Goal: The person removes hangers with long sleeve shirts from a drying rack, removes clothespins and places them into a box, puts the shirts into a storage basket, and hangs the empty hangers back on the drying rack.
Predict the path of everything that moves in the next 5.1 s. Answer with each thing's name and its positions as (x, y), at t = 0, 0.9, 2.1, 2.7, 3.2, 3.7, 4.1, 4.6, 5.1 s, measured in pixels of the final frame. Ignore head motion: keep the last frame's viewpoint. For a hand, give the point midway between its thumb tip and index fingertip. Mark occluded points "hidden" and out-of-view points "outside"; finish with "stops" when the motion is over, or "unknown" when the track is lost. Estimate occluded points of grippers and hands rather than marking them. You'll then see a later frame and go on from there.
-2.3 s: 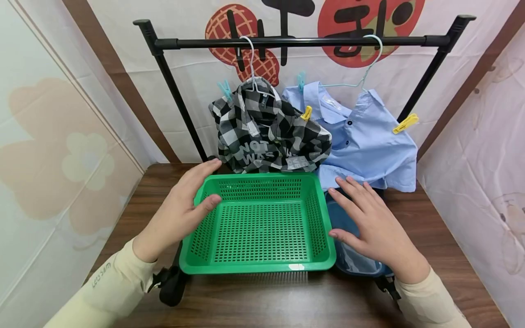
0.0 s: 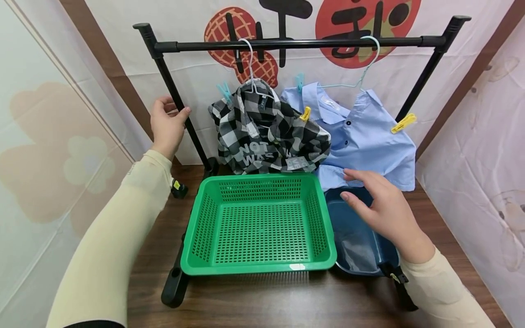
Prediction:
white plastic hanger: (253, 81) (253, 81) (253, 81) (253, 81) (253, 82) (254, 82) (254, 80) (258, 75) (262, 67)
teal clothespin: (225, 91) (225, 91) (225, 91) (225, 91) (225, 91) (224, 91) (225, 90) (227, 87) (230, 80)
left hand: (173, 103) (178, 108) (179, 111) (180, 113) stops
right hand: (333, 184) (332, 144) (278, 79) (259, 93) (258, 100) (268, 99) (269, 100) (274, 94) (278, 87)

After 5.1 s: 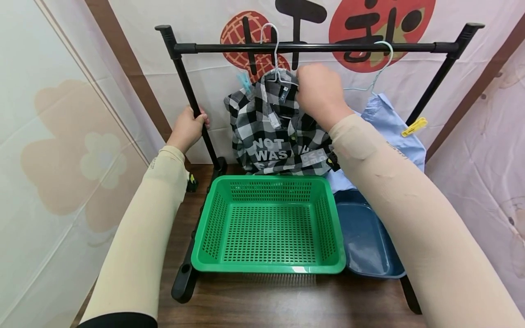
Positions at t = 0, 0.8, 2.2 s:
black and white plaid shirt: (279, 127) (283, 122) (297, 117)
white plastic hanger: (276, 69) (284, 56) (304, 51)
teal clothespin: (244, 81) (248, 71) (256, 66)
right hand: (292, 89) (303, 76) (323, 57)

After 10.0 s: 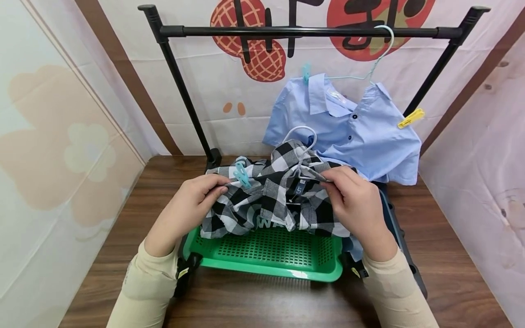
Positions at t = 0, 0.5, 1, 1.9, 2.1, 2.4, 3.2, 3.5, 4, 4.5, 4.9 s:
white plastic hanger: (301, 159) (298, 159) (294, 155) (290, 152) (290, 154) (287, 153) (283, 151) (283, 151) (284, 153) (277, 148) (274, 147)
yellow clothespin: hidden hidden hidden (350, 187) (350, 189) (350, 189) (350, 186) (350, 186) (355, 182) (397, 176) (408, 180)
teal clothespin: (242, 174) (240, 170) (236, 168) (232, 167) (233, 170) (229, 170) (227, 169) (228, 169) (229, 169) (222, 165) (220, 164)
left hand: (219, 187) (215, 183) (212, 180) (209, 180) (207, 183) (205, 183) (205, 182) (206, 183) (206, 183) (201, 179) (199, 179)
right hand: (310, 180) (307, 183) (312, 182) (342, 182) (343, 186) (344, 188) (344, 182) (345, 180) (354, 176) (392, 173) (400, 177)

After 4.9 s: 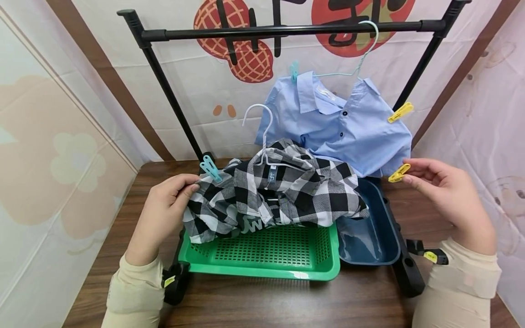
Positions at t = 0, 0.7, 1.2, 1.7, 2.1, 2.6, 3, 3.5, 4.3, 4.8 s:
black and white plaid shirt: (271, 192) (270, 191) (271, 192) (270, 192) (270, 193) (266, 193) (254, 200) stops
white plastic hanger: (264, 148) (265, 148) (266, 148) (266, 148) (266, 148) (266, 148) (268, 139) (273, 125) (271, 135) (270, 137)
yellow clothespin: (399, 173) (338, 225) (338, 225) (338, 225) (338, 225) hidden hidden hidden hidden hidden
right hand: (393, 171) (382, 174) (366, 178) (350, 176) (319, 182) (258, 178) (229, 178) (206, 164) (188, 160) (195, 170)

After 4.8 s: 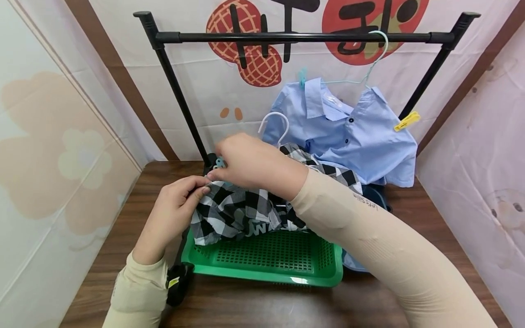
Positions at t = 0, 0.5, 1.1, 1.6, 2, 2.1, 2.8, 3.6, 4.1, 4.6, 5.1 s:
black and white plaid shirt: (262, 208) (262, 207) (263, 208) (262, 206) (265, 204) (265, 204) (271, 201) (276, 198) stops
white plastic hanger: (280, 142) (279, 143) (280, 144) (280, 144) (282, 140) (282, 139) (282, 116) (278, 152) stops
teal clothespin: (220, 163) (217, 165) (217, 165) (219, 169) (222, 173) (224, 172) (255, 166) (304, 169) (330, 175) (353, 187) (368, 193)
right hand: (207, 174) (204, 174) (204, 173) (201, 169) (202, 165) (203, 165) (241, 166) (296, 167) (323, 175) (350, 188) (365, 193)

